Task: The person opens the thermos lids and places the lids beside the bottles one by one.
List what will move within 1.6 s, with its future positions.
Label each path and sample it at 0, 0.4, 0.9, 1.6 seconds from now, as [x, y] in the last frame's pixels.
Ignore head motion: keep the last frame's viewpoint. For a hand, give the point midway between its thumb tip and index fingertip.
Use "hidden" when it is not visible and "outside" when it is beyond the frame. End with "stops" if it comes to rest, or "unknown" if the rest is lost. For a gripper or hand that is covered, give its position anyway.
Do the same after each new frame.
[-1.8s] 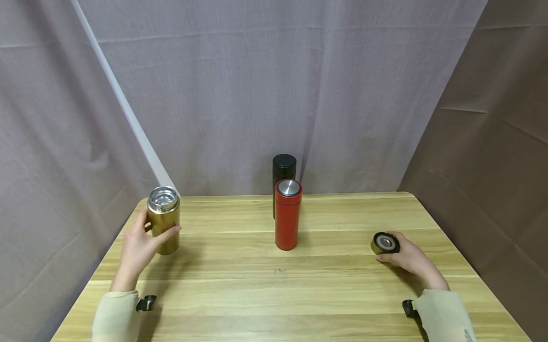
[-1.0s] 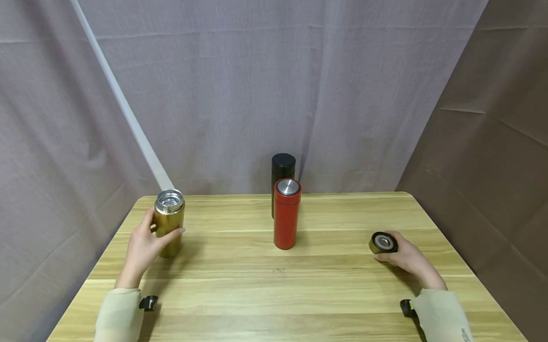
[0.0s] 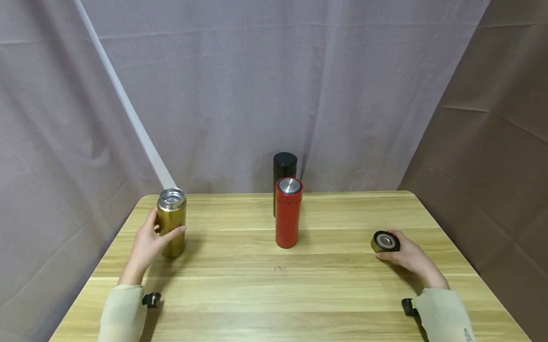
gold thermos bottle: [172, 224] [169, 224] [161, 225] [158, 227]
left hand: [186, 217] [181, 216] [172, 217] [169, 221]

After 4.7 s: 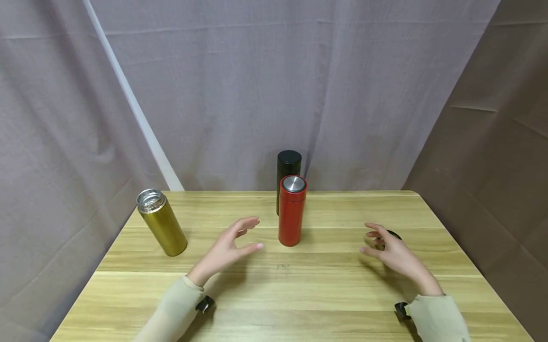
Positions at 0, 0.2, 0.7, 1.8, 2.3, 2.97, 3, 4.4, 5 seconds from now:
red thermos bottle: [291, 218] [291, 218] [291, 218] [291, 218] [291, 218] [290, 222] [290, 223] [278, 231] [276, 238]
red thermos lid with steel top: [294, 187] [294, 187] [294, 187] [293, 187] [294, 187] [292, 192] [292, 192] [297, 219] [307, 235]
left hand: [269, 231] [273, 224] [280, 213] [301, 213] [305, 213] [304, 218] [304, 218] [290, 236] [285, 237]
right hand: [371, 234] [368, 235] [366, 238] [363, 241] [361, 241] [360, 242] [360, 242] [360, 240] [342, 241]

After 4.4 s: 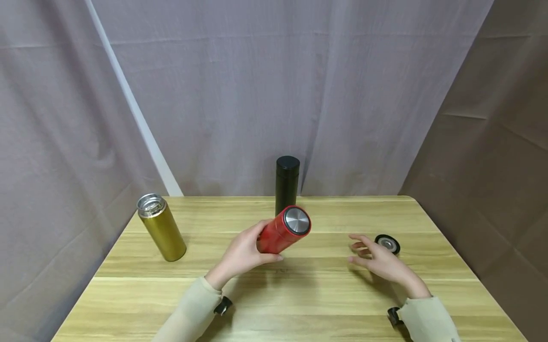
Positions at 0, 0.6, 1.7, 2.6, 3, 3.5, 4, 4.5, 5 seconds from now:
red thermos bottle: [277, 235] [275, 242] [279, 253] [296, 273] [294, 279] [290, 280] [284, 269] [272, 291] [271, 277]
red thermos lid with steel top: [295, 222] [306, 238] [316, 246] [332, 256] [333, 261] [321, 261] [319, 252] [314, 277] [311, 263]
left hand: [289, 239] [283, 241] [291, 252] [308, 277] [311, 290] [304, 286] [295, 272] [287, 295] [284, 280]
right hand: [357, 244] [340, 244] [323, 244] [333, 250] [331, 257] [319, 258] [317, 250] [318, 287] [317, 263]

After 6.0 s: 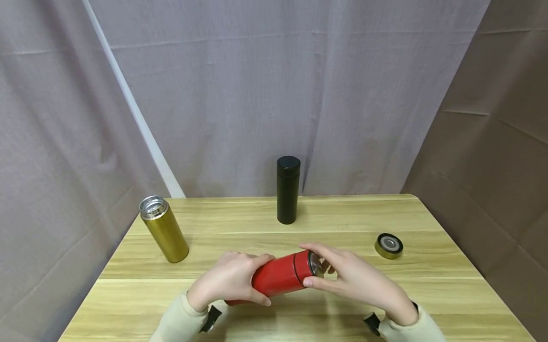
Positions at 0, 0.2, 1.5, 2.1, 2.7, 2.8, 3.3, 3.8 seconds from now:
right hand: [312, 264] [312, 267] [316, 277] [312, 266] [313, 277] stops

